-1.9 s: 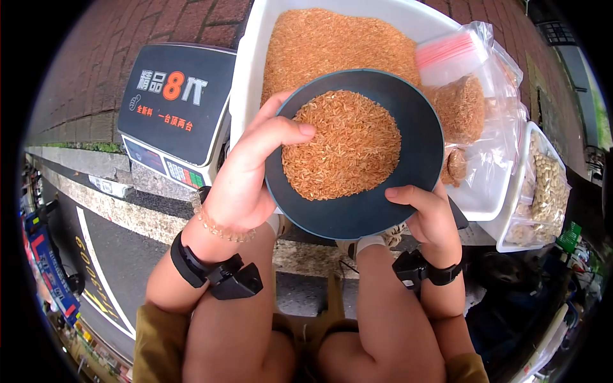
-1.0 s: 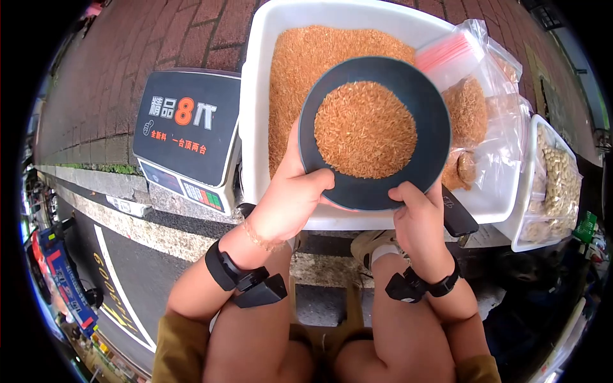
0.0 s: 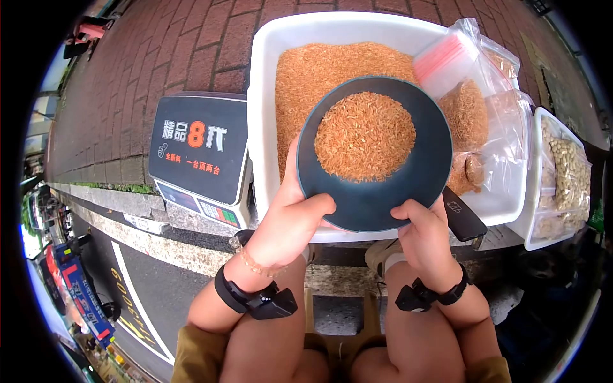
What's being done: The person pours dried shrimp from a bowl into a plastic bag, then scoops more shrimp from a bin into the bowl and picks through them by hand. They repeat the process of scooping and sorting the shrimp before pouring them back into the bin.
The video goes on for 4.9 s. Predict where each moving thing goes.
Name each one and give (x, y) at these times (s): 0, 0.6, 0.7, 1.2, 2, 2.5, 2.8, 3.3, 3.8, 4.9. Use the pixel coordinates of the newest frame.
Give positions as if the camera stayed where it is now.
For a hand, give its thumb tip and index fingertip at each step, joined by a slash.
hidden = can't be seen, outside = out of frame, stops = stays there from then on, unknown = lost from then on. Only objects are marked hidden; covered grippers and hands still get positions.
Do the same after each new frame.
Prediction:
left hand: (331, 207)/(322, 137) (329, 194)/(310, 128) (330, 199)/(310, 133) (333, 204)/(317, 134) (330, 215)/(312, 132) (336, 207)/(323, 143) (332, 217)/(315, 127) (330, 215)/(312, 127) (327, 218)/(309, 124) (320, 201)/(323, 156)
right hand: (399, 208)/(409, 156) (398, 199)/(417, 137) (395, 203)/(407, 144) (400, 202)/(408, 151) (400, 209)/(408, 169) (399, 207)/(405, 167) (399, 206)/(405, 168) (397, 209)/(405, 168) (394, 211)/(399, 171) (392, 207)/(406, 156)

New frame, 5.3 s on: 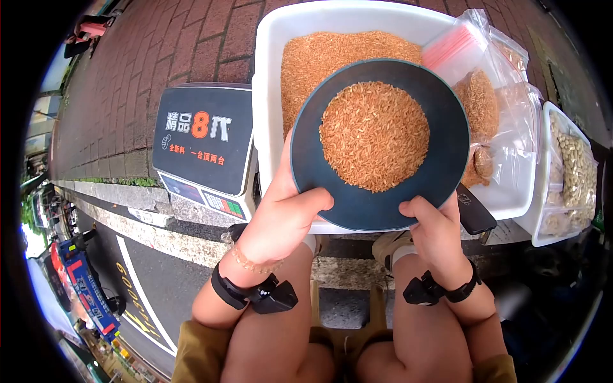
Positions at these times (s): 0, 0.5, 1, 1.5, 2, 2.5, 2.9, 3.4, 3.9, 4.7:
left hand: (326, 196)/(327, 136) (328, 198)/(320, 126) (327, 197)/(326, 135) (327, 197)/(325, 134) (328, 202)/(318, 125) (322, 201)/(317, 135) (320, 200)/(318, 138) (318, 202)/(315, 139) (322, 197)/(317, 132) (339, 185)/(340, 142)
right hand: (405, 203)/(417, 154) (407, 201)/(414, 162) (406, 199)/(416, 161) (405, 202)/(415, 164) (408, 199)/(415, 164) (406, 201)/(414, 162) (401, 207)/(411, 158) (399, 207)/(408, 157) (400, 199)/(406, 158) (408, 188)/(425, 135)

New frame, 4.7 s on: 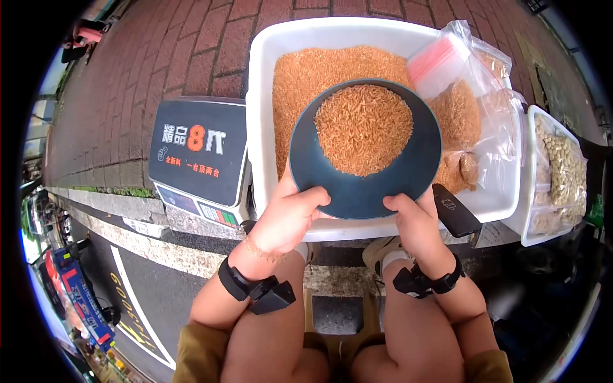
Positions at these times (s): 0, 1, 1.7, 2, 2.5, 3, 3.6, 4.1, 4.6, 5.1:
dark teal bowl: (365, 148) (365, 154) (397, 183) (401, 189) (401, 191) (398, 188) (393, 180) (400, 182) stops
left hand: (327, 194)/(327, 156) (320, 208)/(324, 162) (351, 223)/(352, 156) (357, 228)/(356, 156) (357, 224)/(356, 152) (355, 227)/(364, 177) (340, 229)/(355, 184) (350, 227)/(357, 178) (349, 227)/(364, 188) (347, 226)/(364, 188)
right hand: (391, 196)/(407, 146) (391, 208)/(395, 166) (390, 174)/(393, 165) (392, 172)/(393, 167) (387, 188)/(389, 180) (473, 205)/(469, 196) (515, 157)/(508, 156) (499, 172)/(499, 173) stops

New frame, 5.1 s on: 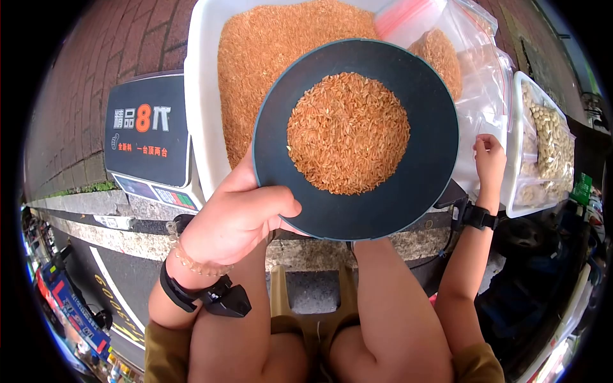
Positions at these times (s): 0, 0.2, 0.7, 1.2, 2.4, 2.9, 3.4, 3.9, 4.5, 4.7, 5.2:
dark teal bowl: (355, 139) (355, 138) (348, 137) (336, 138) (347, 147) (348, 145) (346, 144) (346, 146) (336, 134) (338, 141) (320, 145)
left hand: (288, 203)/(309, 151) (292, 200)/(299, 129) (285, 202)/(296, 139) (290, 202)/(300, 135) (291, 211)/(305, 140) (286, 215)/(287, 121) (276, 206)/(288, 145) (275, 209)/(289, 146) (276, 199)/(291, 135) (284, 199)/(278, 113) (270, 204)/(284, 122)
right hand: (480, 136)/(480, 138) (488, 134)/(490, 131) (520, 124)/(519, 119) (411, 120)/(394, 92) (494, 119)/(476, 83) (459, 102)/(444, 72) (447, 102)/(414, 87) (442, 108)/(412, 90) (427, 145)/(415, 66) (359, 134)/(345, 81) (434, 147)/(397, 136)

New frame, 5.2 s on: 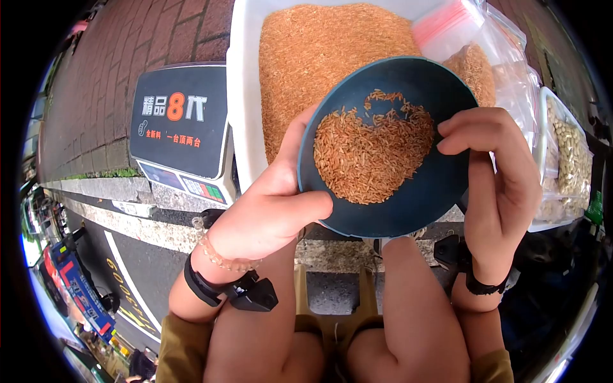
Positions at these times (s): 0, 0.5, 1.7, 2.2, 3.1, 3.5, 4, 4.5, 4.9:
dark teal bowl: (388, 147) (397, 150) (396, 141) (390, 150) (406, 159) stops
handful of dried shrimp: hidden hidden hidden hidden (396, 148) (401, 147) (402, 145) (403, 151) (407, 155)
left hand: (334, 201)/(352, 122) (328, 207)/(350, 146) (332, 201)/(346, 138) (333, 202)/(343, 124) (346, 210)/(358, 121) (346, 210)/(359, 126) (341, 209)/(358, 135) (339, 213)/(354, 138) (340, 211)/(360, 135)
right hand: (485, 159)/(458, 147) (424, 140)/(392, 119) (456, 125)/(430, 104) (393, 151)/(368, 122) (433, 118)/(380, 105) (446, 116)/(385, 100) (453, 118)/(389, 101) (452, 120)/(387, 101) (461, 121)/(393, 96)

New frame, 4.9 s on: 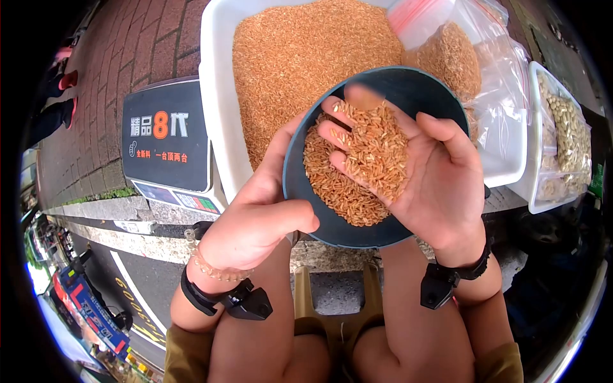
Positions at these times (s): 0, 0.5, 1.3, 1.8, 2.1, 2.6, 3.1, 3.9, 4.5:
dark teal bowl: (376, 157) (374, 156) (370, 152) (366, 150) (366, 148) (361, 141) (365, 127) (370, 139) (368, 127)
handful of dried shrimp: (375, 150) (380, 160) (386, 161) hidden hidden hidden hidden hidden hidden
left hand: (309, 218)/(325, 136) (307, 214)/(325, 144) (296, 216)/(315, 154) (291, 218)/(313, 155) (303, 207)/(299, 125) (296, 204)/(304, 133) (293, 224)/(298, 158) (324, 212)/(295, 108) (317, 201)/(291, 104)
right hand: (432, 106)/(355, 89) (450, 112)/(358, 94) (450, 111)/(358, 97) (441, 155)/(385, 93) (421, 138)/(395, 89) (475, 142)/(452, 108) (479, 113)/(477, 91) (445, 120)/(440, 104) (446, 123)/(479, 73)

